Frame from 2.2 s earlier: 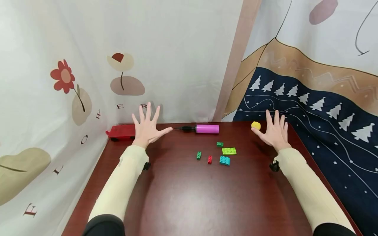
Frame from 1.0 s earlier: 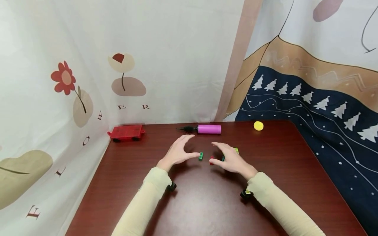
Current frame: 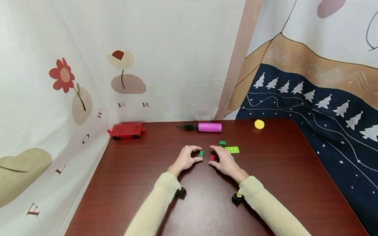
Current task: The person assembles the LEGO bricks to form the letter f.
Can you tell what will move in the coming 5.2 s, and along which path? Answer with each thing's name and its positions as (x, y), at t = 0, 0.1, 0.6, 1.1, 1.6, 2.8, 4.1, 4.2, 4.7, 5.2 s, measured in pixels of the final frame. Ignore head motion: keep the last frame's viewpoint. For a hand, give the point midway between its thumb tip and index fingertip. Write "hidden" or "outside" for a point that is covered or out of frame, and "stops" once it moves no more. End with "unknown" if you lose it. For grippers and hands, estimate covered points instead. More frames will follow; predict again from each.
red LEGO brick: (213, 157) (213, 157) (213, 152) (209, 149) (206, 149) (203, 150) stops
right hand: (204, 155) (204, 155) (205, 152) (201, 150) (199, 150) (195, 151) (196, 152) (196, 152) (196, 152) (201, 148)

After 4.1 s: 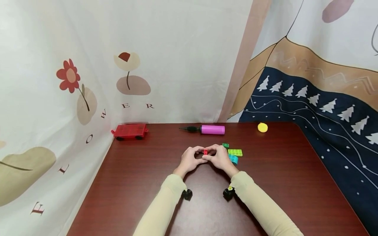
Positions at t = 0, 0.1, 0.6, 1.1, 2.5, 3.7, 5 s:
lime green LEGO plate: (235, 152) (235, 152) (235, 152) (235, 152) (234, 152) (234, 150) (216, 149)
right hand: (198, 153) (199, 154) (199, 154) (204, 150) (230, 153) (227, 150) (208, 150)

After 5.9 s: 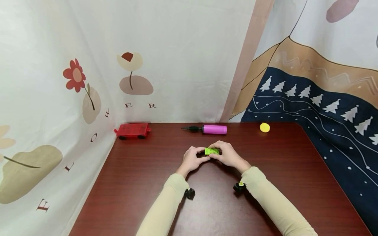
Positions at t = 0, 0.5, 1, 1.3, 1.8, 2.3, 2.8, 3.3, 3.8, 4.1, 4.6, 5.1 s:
right hand: (204, 153) (203, 152) (203, 153) (203, 153) (202, 153) (202, 153) (204, 153) (208, 152) (220, 145) (224, 144) (223, 145) (221, 146)

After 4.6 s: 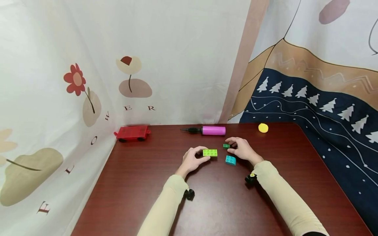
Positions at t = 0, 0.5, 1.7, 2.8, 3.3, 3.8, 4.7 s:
small green LEGO brick: (226, 146) (226, 146) (226, 144) (219, 141) (213, 144) (210, 148) (208, 150)
right hand: (222, 146) (220, 147) (220, 145) (212, 143) (205, 146) (203, 149) (201, 151)

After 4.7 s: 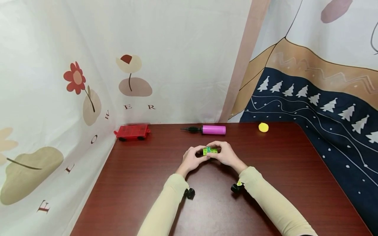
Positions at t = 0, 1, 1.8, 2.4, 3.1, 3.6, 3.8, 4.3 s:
right hand: (202, 150) (202, 151) (202, 151) (201, 151) (213, 143) (219, 150) (220, 155) (223, 162)

